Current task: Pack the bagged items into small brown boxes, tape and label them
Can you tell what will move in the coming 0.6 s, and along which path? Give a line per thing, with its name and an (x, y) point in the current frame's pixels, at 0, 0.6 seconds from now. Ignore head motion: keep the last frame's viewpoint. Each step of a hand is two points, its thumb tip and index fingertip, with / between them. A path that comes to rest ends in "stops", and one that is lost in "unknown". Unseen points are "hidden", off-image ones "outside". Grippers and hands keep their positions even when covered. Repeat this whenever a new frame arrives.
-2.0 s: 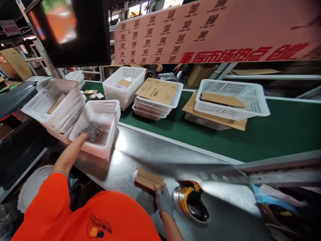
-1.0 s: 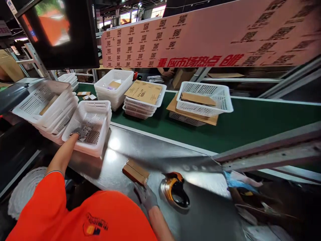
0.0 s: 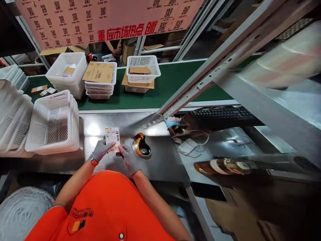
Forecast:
right hand: (117, 145)/(116, 149) (124, 151)/(122, 153)

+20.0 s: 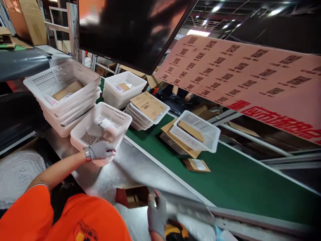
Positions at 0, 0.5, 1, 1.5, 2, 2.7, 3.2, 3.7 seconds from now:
foldable brown cardboard box: (134, 197) (131, 196) (142, 192) (142, 194) stops
clear bubble wrap bag: (99, 130) (101, 130) (106, 131) (139, 197) (151, 199) (119, 188) (109, 187) (113, 189)
small pink product box: (109, 134) (109, 134) (109, 134) (109, 134) (109, 134) (109, 134) (107, 134) (137, 184)
right hand: (151, 194)/(153, 190) (126, 188)/(133, 184) (134, 177)/(137, 173) (156, 197)/(145, 190) (153, 198)/(151, 203) (116, 143)/(115, 138) (108, 141)/(106, 127) (138, 183)/(130, 178)

